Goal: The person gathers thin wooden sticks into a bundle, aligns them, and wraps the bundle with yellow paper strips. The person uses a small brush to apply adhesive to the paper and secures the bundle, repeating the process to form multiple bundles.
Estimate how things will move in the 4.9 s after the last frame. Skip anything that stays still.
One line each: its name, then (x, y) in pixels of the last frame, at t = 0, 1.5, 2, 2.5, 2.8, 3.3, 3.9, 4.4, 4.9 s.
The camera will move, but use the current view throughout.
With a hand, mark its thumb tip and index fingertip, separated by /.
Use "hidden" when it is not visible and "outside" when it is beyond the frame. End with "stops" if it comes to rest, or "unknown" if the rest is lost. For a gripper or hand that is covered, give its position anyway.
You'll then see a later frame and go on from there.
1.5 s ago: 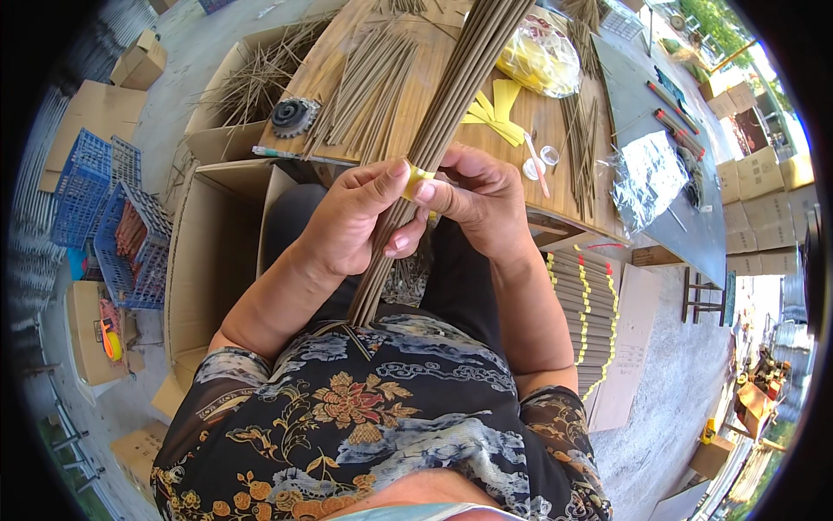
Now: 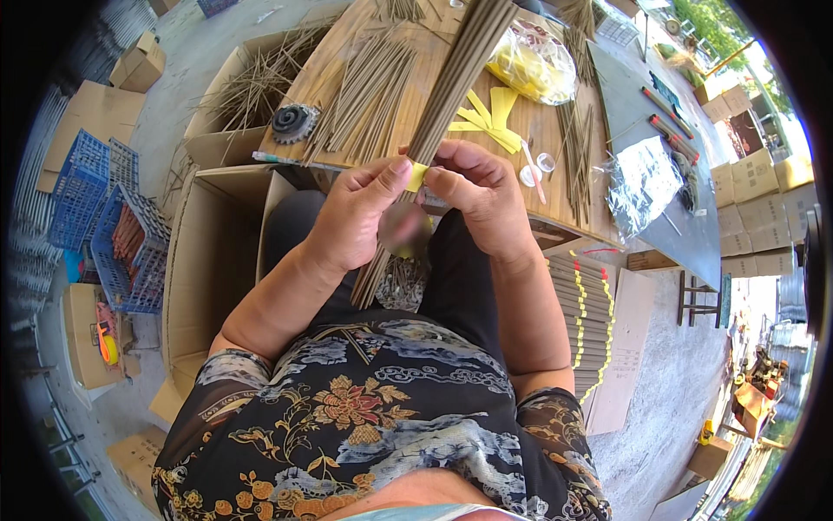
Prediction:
bundle of thin wooden sticks: (427, 141) (427, 148) (439, 123) (377, 180) (371, 191) (368, 190) (365, 175) (373, 192) (388, 174)
left hand: (397, 163)/(427, 173) (392, 156)/(435, 182) (414, 162)/(437, 175) (358, 44)/(379, 35) (370, 51)/(393, 44) (365, 56)/(380, 50) (371, 74)/(360, 52) (376, 73)/(381, 60) (309, 83)/(342, 53)
right hand: (431, 175)/(416, 154) (430, 187)/(413, 164) (424, 118)/(417, 114) (349, 193)/(363, 176) (336, 179)/(350, 194) (336, 177)/(344, 182) (344, 172)/(350, 164) (339, 180)/(345, 178) (349, 161)/(357, 156)

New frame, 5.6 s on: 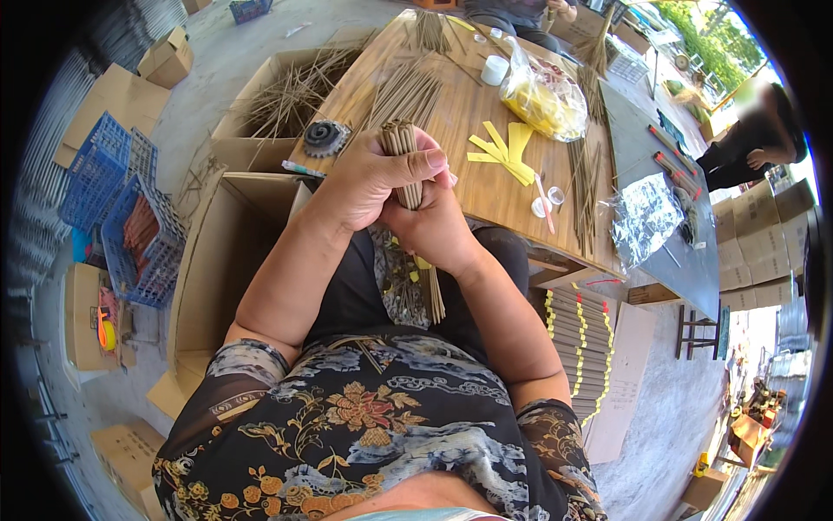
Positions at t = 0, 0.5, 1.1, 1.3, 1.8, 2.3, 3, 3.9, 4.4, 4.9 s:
bundle of thin wooden sticks: (414, 208) (417, 201) (473, 113) (471, 113) (469, 88) (529, 131) (394, 269) (378, 287) (347, 250) (346, 245)
yellow paper strip: (488, 147) (488, 147) (488, 147) (488, 147) (488, 147) (488, 147) (488, 147) (488, 147) (485, 146) (454, 176)
left hand: (441, 151)/(442, 154) (444, 143)/(439, 161) (547, 59)/(511, 84) (528, 59)/(505, 80) (539, 48)/(512, 70) (521, 137)/(505, 121) (478, 201)/(481, 231) (429, 229)/(432, 258) (385, 196)/(388, 222) (384, 197)/(387, 222)
right hand: (383, 204)/(384, 187) (387, 200)/(394, 184) (430, 92)/(449, 69) (440, 88)/(457, 69) (437, 101)/(447, 68) (505, 109)/(532, 90) (482, 173)/(474, 184) (436, 245)/(428, 223) (472, 140)/(483, 137) (438, 208)/(438, 183)

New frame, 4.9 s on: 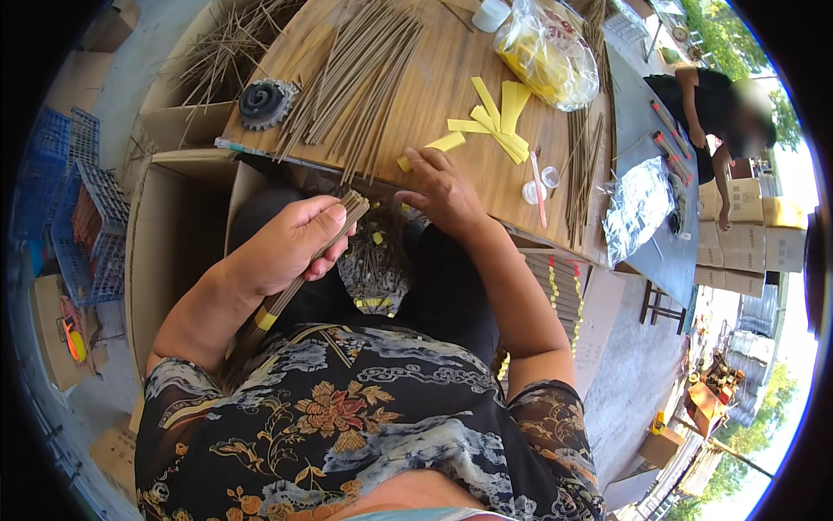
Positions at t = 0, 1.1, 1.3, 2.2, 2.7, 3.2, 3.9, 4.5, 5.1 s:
bundle of thin wooden sticks: (299, 274) (305, 315) (304, 320) (309, 331) (318, 319) (343, 346) (354, 352) (349, 361) (355, 373)
yellow paper strip: (433, 148) (355, 272) (347, 276) (354, 287) (366, 282) (370, 301) (393, 312) (409, 348) (416, 382)
left hand: (343, 206)/(349, 232) (352, 243)/(364, 261) (353, 249)/(371, 258) (351, 259)/(375, 280) (360, 269)/(375, 256) (384, 306)/(399, 249) (412, 318)/(399, 246) (400, 317)/(429, 275) (410, 317)/(436, 329)
right hand: (411, 189)/(412, 156) (373, 253)/(377, 246) (363, 257)/(372, 248) (368, 274)/(386, 244) (378, 271)/(384, 264) (401, 309)/(388, 285) (420, 328)/(412, 306) (424, 341)/(409, 326) (429, 364)/(412, 356)

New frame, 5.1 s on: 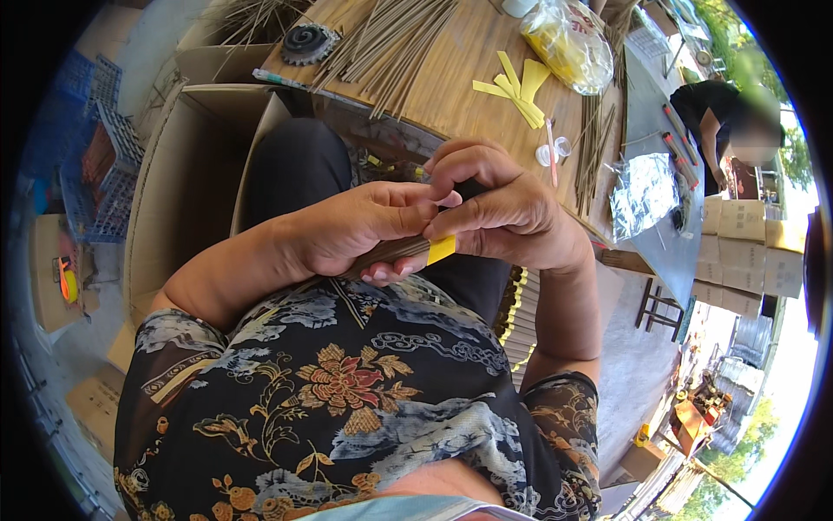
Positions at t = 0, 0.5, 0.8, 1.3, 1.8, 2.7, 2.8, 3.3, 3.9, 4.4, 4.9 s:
bundle of thin wooden sticks: (371, 258) (360, 216) (386, 216) (396, 246) (424, 270) (493, 162) (502, 156) (499, 127) (487, 98) (453, 99) (445, 97)
yellow paper strip: (441, 247) (434, 181) (435, 174) (444, 211) (471, 241) (526, 119) (537, 114) (524, 84) (513, 63) (474, 49) (471, 44)
small flat glue applicator stick: (552, 151) (552, 151) (552, 151) (552, 151) (552, 151) (552, 151) (549, 147) (578, 176) (561, 164) (562, 171) (559, 131)
left hand: (436, 201)/(457, 227) (422, 171)/(415, 147) (429, 176)/(427, 170) (434, 185)/(456, 198) (460, 212)/(488, 214) (532, 105)/(522, 122) (537, 99)/(534, 116) (517, 68)/(530, 91) (502, 48)/(519, 71) (460, 34)/(485, 61) (453, 31)/(483, 54)
right hand: (450, 253)/(436, 235) (453, 213)/(465, 165) (436, 195)/(447, 193) (448, 230)/(468, 221) (474, 278)/(482, 209) (573, 153)/(580, 156) (553, 162)/(558, 173) (583, 188)/(583, 186) (571, 176)/(570, 175) (579, 191)/(576, 189) (573, 161)/(572, 150)

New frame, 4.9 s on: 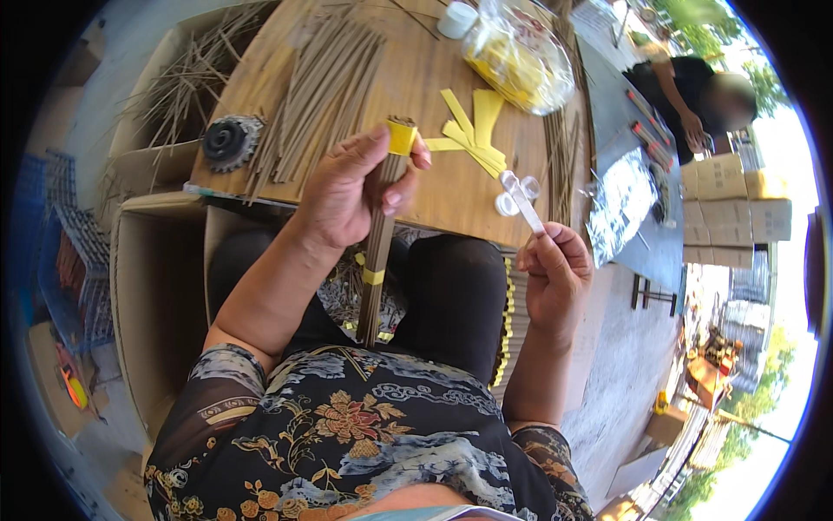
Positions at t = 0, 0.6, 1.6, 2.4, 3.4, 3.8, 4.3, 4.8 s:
bundle of thin wooden sticks: (383, 224) (364, 230) (362, 229) (366, 227) (381, 219) (393, 243) (375, 264) (375, 256)
yellow paper strip: (401, 138) (383, 141) (384, 140) (382, 137) (421, 166) (421, 182) stops
small flat glue applicator stick: (523, 204) (421, 168) (415, 178) (416, 181) (526, 215) stops
left hand: (374, 125)/(418, 148) (365, 129)/(412, 150) (363, 128)/(411, 149) (366, 130)/(408, 149) (411, 164)/(428, 173) (411, 178)/(440, 184) (396, 175)/(437, 194) (399, 169)/(433, 188)
right hand: (542, 240)/(540, 225) (466, 205)/(461, 191) (462, 210)/(456, 197) (466, 217)/(462, 202) (481, 218)/(510, 180) (420, 197)/(413, 160) (427, 204)/(421, 168) (429, 189)/(418, 160)

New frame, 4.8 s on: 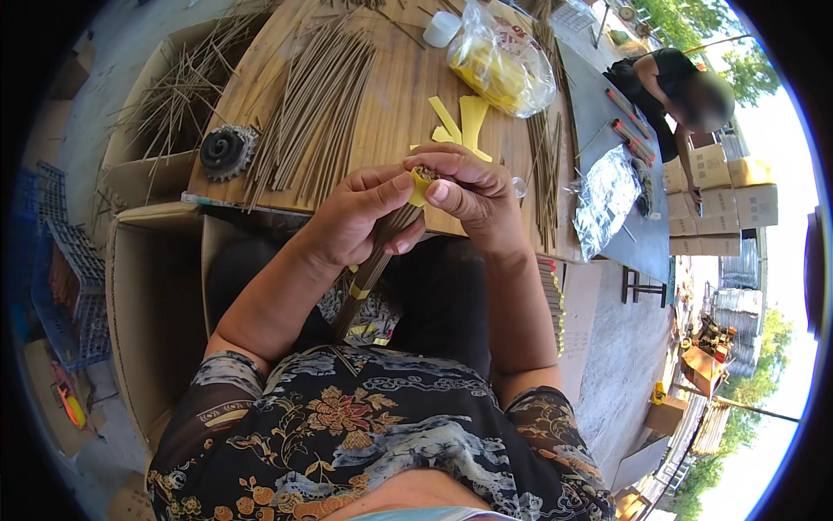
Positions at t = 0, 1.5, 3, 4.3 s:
bundle of thin wooden sticks: (379, 254) (344, 213) (390, 134) (461, 197)
yellow paper strip: (420, 188) (360, 124) (393, 116) hidden
left hand: (399, 171)/(430, 188) (338, 118)/(387, 125) (416, 133)/(413, 132) (474, 208)/(462, 195)
right hand: (428, 189)/(416, 163) (405, 185)/(385, 154) (245, 339)/(234, 326) (242, 368)/(234, 358)

